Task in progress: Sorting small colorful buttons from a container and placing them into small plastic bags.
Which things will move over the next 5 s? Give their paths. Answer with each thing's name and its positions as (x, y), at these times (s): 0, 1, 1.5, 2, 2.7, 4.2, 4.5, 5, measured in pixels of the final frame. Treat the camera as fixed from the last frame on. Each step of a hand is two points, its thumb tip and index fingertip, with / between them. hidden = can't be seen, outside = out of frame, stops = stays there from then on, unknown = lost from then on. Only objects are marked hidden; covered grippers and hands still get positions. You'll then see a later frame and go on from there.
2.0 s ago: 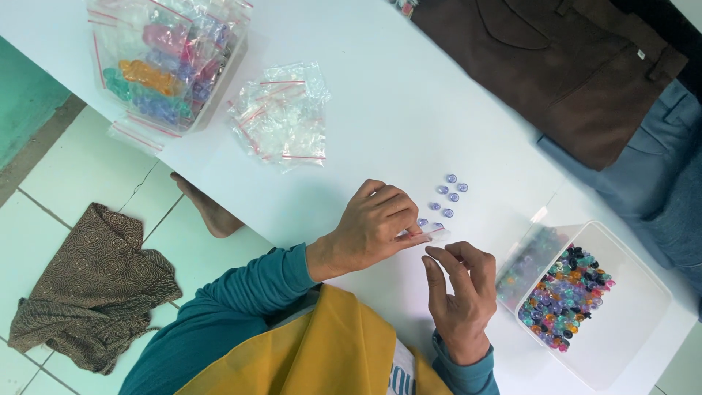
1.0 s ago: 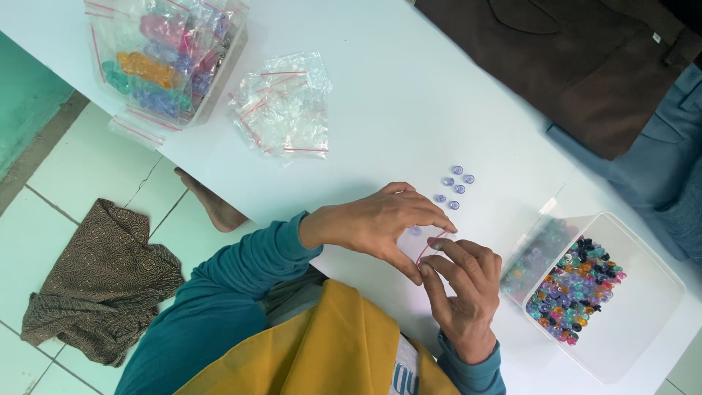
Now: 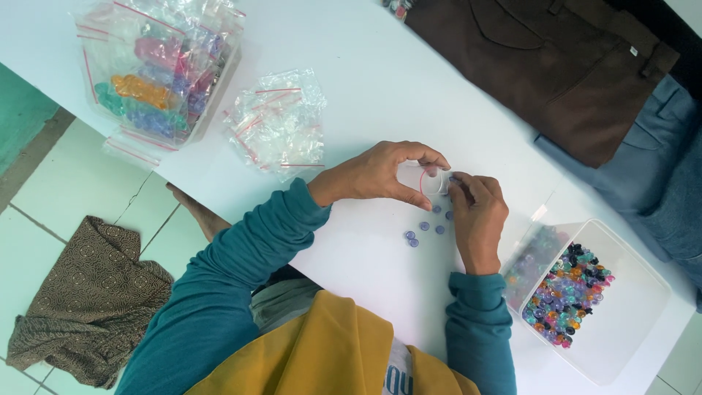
small clear zip bag with red seal: (426, 180) (431, 198) stops
translucent purple button: (450, 215) (450, 215) (450, 215) hidden hidden (466, 211) hidden hidden
left hand: (429, 213)/(446, 167) (435, 233)/(456, 192) (433, 229)/(456, 180) (434, 226)/(456, 177) (433, 227)/(452, 180) stops
right hand: (456, 185)/(459, 175) (452, 218)/(460, 205) (473, 196)/(479, 185) (453, 200)/(450, 196) (443, 209)/(456, 192) (460, 215)/(472, 201) (441, 213)/(454, 197) (458, 210)/(467, 196)

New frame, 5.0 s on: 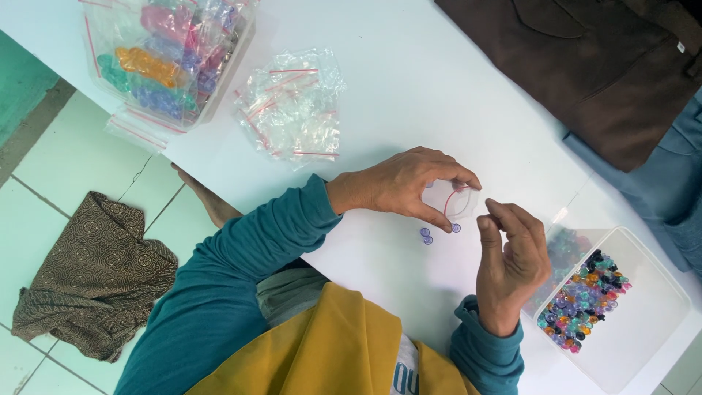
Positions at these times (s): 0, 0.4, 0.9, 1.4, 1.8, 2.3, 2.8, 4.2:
small clear zip bag with red seal: (452, 199) (454, 201) (454, 202) (452, 204) (454, 204) (455, 205) (453, 206) (480, 179)
translucent purple button: (456, 228) (466, 228) (479, 228) hidden hidden hidden hidden hidden
translucent purple button: (424, 232) (424, 232) (424, 232) (424, 232) (424, 232) (446, 229) (472, 226) hidden
translucent purple button: (428, 239) (428, 239) (428, 239) (428, 239) (428, 239) (451, 235) (479, 231) hidden
left hand: (451, 235)/(476, 189) (452, 235)/(476, 190) (453, 233)/(478, 192) (451, 238)/(479, 195) (451, 239)/(479, 191) (452, 239)/(479, 193) (450, 238)/(477, 197) (458, 211)/(463, 198)
right hand: (482, 217)/(494, 203) (444, 232)/(454, 225) (474, 231)/(486, 221) (467, 222)/(479, 209) (484, 228)/(495, 216) (412, 244)/(416, 235) (470, 231)/(480, 218) (480, 196)/(476, 204)

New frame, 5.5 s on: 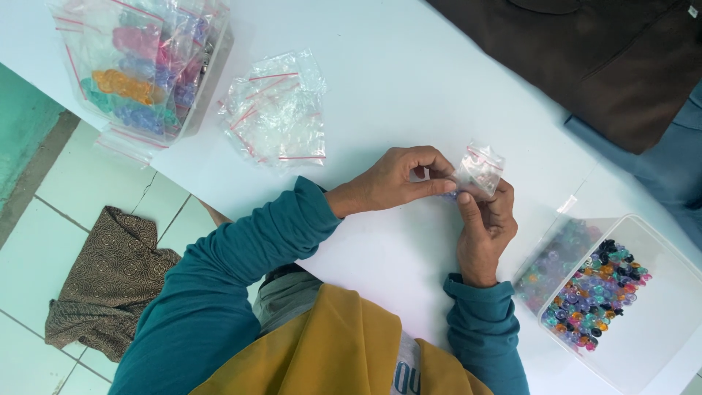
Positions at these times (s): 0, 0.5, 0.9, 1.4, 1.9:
small clear zip bag with red seal: (474, 177) (461, 176) (469, 189) (465, 192) (461, 187)
left hand: (450, 186)/(451, 181) (449, 193)/(442, 189) (448, 197)/(463, 174) (451, 197)/(455, 188) (451, 183)/(451, 184)
right hand: (460, 192)/(462, 193) (456, 191)/(458, 200) (479, 192)/(483, 199) (472, 190)/(477, 195) (470, 192)/(467, 192)

